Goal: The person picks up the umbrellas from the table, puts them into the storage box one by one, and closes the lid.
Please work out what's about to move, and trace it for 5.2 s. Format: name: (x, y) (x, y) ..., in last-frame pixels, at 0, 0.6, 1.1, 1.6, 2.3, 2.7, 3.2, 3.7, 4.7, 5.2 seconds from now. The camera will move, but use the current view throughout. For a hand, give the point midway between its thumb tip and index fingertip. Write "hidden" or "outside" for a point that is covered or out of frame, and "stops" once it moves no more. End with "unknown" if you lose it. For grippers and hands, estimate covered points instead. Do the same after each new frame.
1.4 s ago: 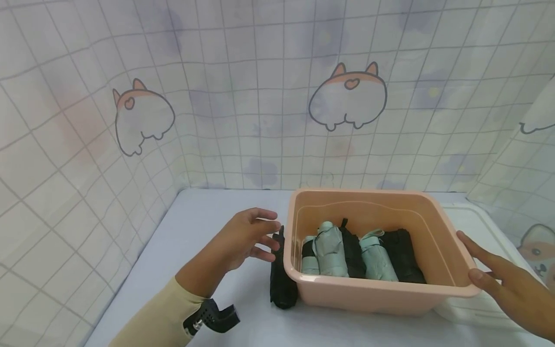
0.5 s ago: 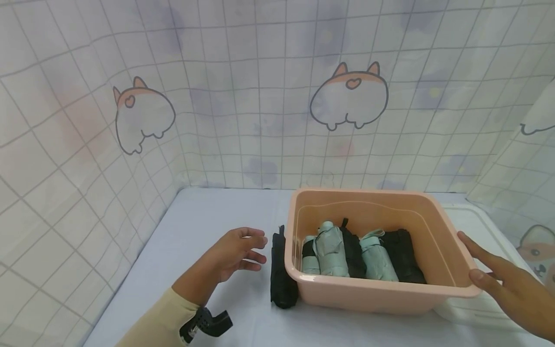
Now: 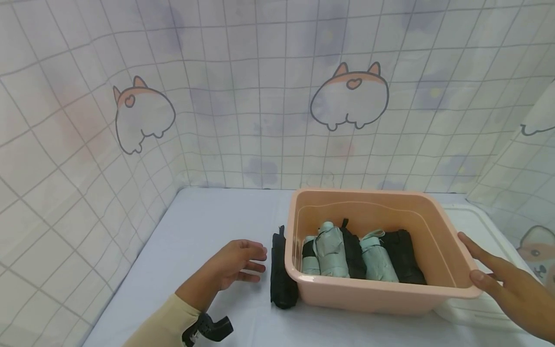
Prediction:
black folded umbrella: (282, 271) (282, 271) (281, 271) (281, 271) (276, 273) (269, 266) (263, 254) (258, 242) (266, 226) (279, 223)
left hand: (267, 247) (272, 255) (277, 257) (277, 260) (271, 259) (263, 251) (257, 240) (251, 227) (260, 211) (273, 207)

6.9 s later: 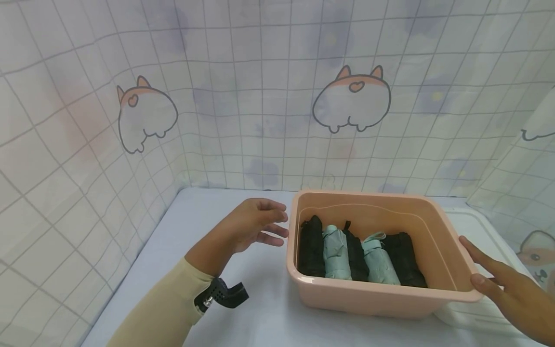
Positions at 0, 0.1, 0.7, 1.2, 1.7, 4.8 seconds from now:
left hand: (287, 211) (285, 211) (287, 223) (289, 259) (291, 286) (292, 282)

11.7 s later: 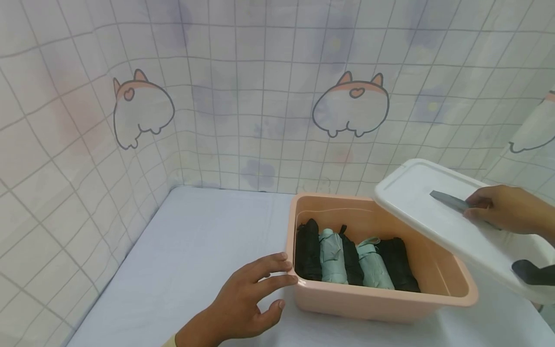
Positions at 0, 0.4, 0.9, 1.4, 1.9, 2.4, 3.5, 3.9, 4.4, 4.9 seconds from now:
white box lid with gray handle: hidden (460, 222) (453, 224) (446, 225) (440, 225) (434, 226) (422, 231) (418, 233) (413, 236) (408, 238)

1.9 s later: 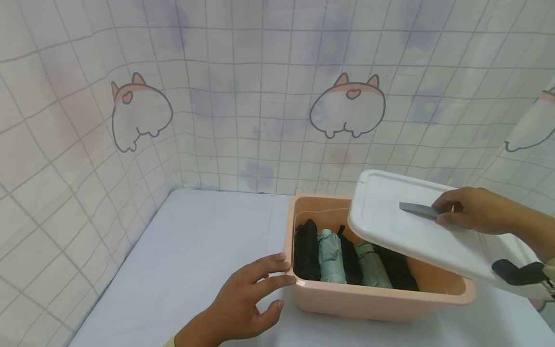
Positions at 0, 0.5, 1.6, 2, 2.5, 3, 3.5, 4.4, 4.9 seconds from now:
white box lid with gray handle: (437, 225) (431, 225) (419, 231) (415, 232) (410, 235) (406, 237) (400, 239) (389, 241) (384, 241)
right hand: (427, 214) (421, 216) (409, 221) (405, 223) (401, 225) (398, 227) (391, 229) (382, 231) (377, 231)

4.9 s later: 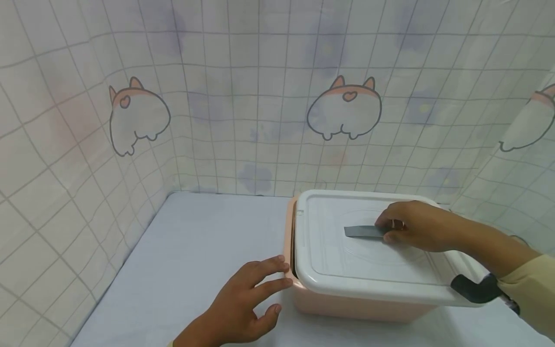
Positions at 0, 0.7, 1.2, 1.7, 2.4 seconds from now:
white box lid with gray handle: (382, 242) (376, 241) (370, 243) stops
right hand: (374, 232) (368, 231) (363, 233) (365, 233) (407, 221)

